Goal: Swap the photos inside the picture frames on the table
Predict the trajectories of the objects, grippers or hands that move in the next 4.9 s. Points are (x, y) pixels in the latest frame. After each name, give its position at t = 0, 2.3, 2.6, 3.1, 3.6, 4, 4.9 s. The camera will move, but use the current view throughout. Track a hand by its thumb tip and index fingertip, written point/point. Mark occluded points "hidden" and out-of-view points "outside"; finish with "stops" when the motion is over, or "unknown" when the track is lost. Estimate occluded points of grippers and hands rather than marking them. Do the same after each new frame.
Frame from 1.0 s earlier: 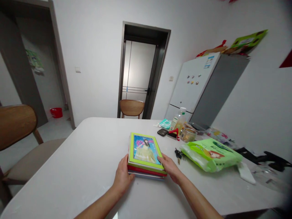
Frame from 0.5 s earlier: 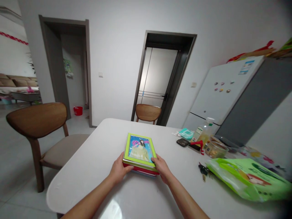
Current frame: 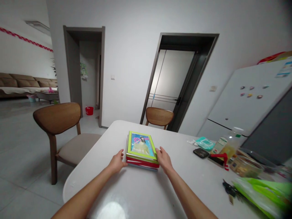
lime green picture frame: (142, 147) (143, 204) (140, 202) (139, 200) stops
brown backing board of green frame: hidden (143, 204) (140, 201) (138, 199) (142, 189) (135, 198) (138, 197)
red picture frame (couple in red and black): (142, 162) (141, 148) stops
left hand: (127, 154)/(125, 149) outside outside (120, 199)/(127, 176) stops
right hand: (155, 148)/(155, 144) (162, 203)/(163, 186) (158, 199)/(155, 186) (150, 189)/(147, 182) (128, 185)/(127, 188) (140, 172)/(137, 170) (142, 210)/(139, 194)

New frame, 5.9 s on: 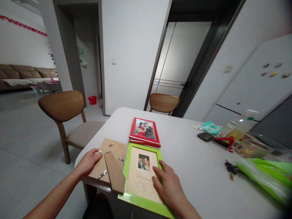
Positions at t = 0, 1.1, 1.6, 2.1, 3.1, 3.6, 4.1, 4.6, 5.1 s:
lime green picture frame: (146, 176) (151, 176) (153, 176) (153, 176) (147, 173) (148, 170) (148, 170) (151, 172) (151, 173)
brown backing board of green frame: (111, 163) (102, 160) (102, 160) (102, 160) (102, 160) (105, 162) (130, 174) (150, 171) (151, 172)
photo of woman in pale dress: (144, 174) (122, 166) (126, 169) (130, 163) (150, 175) (152, 176) (152, 176) hidden hidden
left hand: (104, 154)/(103, 152) (108, 171)/(108, 156) (122, 195)/(132, 173) (122, 164)/(121, 153) (133, 199)/(138, 178) (94, 183)/(99, 180) (123, 198)/(127, 177) (147, 207)/(147, 192) (147, 218)/(144, 196)
right hand: (156, 176)/(154, 168) (169, 173)/(169, 163) (142, 167)/(144, 156) (145, 160)/(140, 155) (158, 166)/(158, 158) (113, 190)/(116, 169) (153, 201)/(142, 183) (161, 191)/(155, 179) (167, 176)/(161, 172)

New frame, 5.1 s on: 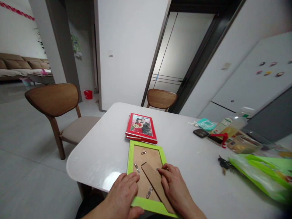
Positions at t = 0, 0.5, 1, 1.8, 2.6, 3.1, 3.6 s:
lime green picture frame: (148, 173) (149, 173) (149, 173) (147, 172) (145, 172) (146, 173) (161, 166)
brown backing board of green frame: (148, 172) (149, 172) (149, 172) (144, 167) (142, 173) (145, 176) (156, 168)
left hand: (142, 217)/(140, 194) (141, 214)/(140, 191) (141, 212)/(140, 190) (141, 210)/(138, 193) (139, 215)/(138, 190) (139, 198)/(141, 194) (151, 204)/(142, 177)
right hand: (163, 173)/(157, 169) (161, 168)/(157, 167) (165, 175)/(160, 177) (139, 165)/(138, 169) (143, 148)/(144, 151) (155, 151)/(156, 154) (162, 174)/(158, 164)

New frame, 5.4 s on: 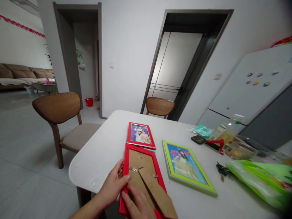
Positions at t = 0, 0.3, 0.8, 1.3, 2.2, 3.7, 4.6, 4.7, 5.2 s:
brown backing board of red frame: (144, 179) (137, 173) (138, 173) (137, 174) (136, 175) (94, 165) stops
photo of couple in red and black: hidden hidden hidden hidden hidden (141, 170) (114, 168) (117, 166) (149, 178)
left hand: (131, 175)/(128, 157) (122, 179)/(122, 160) (122, 182)/(126, 162) (122, 181)/(126, 162) (122, 180)/(125, 162) (147, 202)/(153, 171) (112, 193)/(126, 171) (112, 182)/(122, 163) (125, 184)/(122, 163)
right hand: (131, 207)/(121, 190) (143, 188)/(136, 176) (150, 168)/(146, 164) (138, 174)/(132, 169) (141, 162)/(140, 157) (157, 169)/(159, 156) (125, 162)/(125, 154) (124, 157)/(124, 149) (156, 168)/(153, 158)

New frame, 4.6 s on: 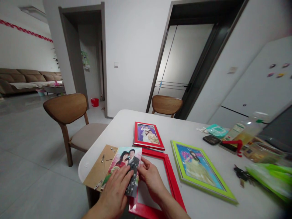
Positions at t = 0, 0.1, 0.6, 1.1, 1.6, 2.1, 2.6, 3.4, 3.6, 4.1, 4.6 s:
brown backing board of red frame: (101, 167) (101, 167) (101, 167) (101, 167) (115, 164) (118, 166) (159, 176) (157, 175) (153, 176) (150, 170) (147, 167)
photo of couple in red and black: (123, 169) (126, 167) (160, 181) (156, 181) (153, 181) (158, 182) hidden hidden hidden hidden hidden
left hand: (121, 195)/(135, 172) (121, 183)/(132, 164) (135, 186)/(131, 164) (135, 212)/(139, 186) (100, 184)/(102, 176) (103, 190)/(105, 175) (154, 209)/(155, 199) outside/(147, 204) outside/(146, 203) outside/(146, 201) outside/(145, 204)
right hand: (134, 163)/(134, 155) (133, 159)/(132, 150) (167, 170)/(163, 160) (165, 168)/(160, 160) (152, 175)/(151, 167) (124, 189)/(122, 170) unknown

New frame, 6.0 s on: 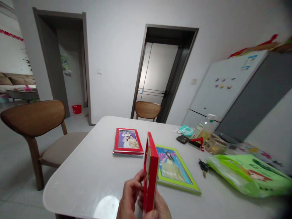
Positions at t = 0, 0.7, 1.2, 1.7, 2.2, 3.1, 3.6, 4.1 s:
red picture frame (couple in red and black): (151, 173) (175, 166) stops
red picture frame with purple wedding photo: (128, 141) (128, 141) (135, 153) (127, 191) stops
left hand: (151, 207)/(141, 187) (143, 168)/(146, 154) (130, 172)/(133, 167) (110, 191)/(107, 169) (106, 191)/(110, 169) (106, 192)/(110, 170) (107, 192)/(110, 170) (110, 190)/(109, 169)
right hand: (150, 185)/(144, 176) (183, 163)/(182, 157) (139, 161)/(134, 157) outside/(107, 205) (140, 178)/(135, 177) (126, 214)/(119, 212) (122, 164)/(120, 162) (132, 196)/(129, 179)

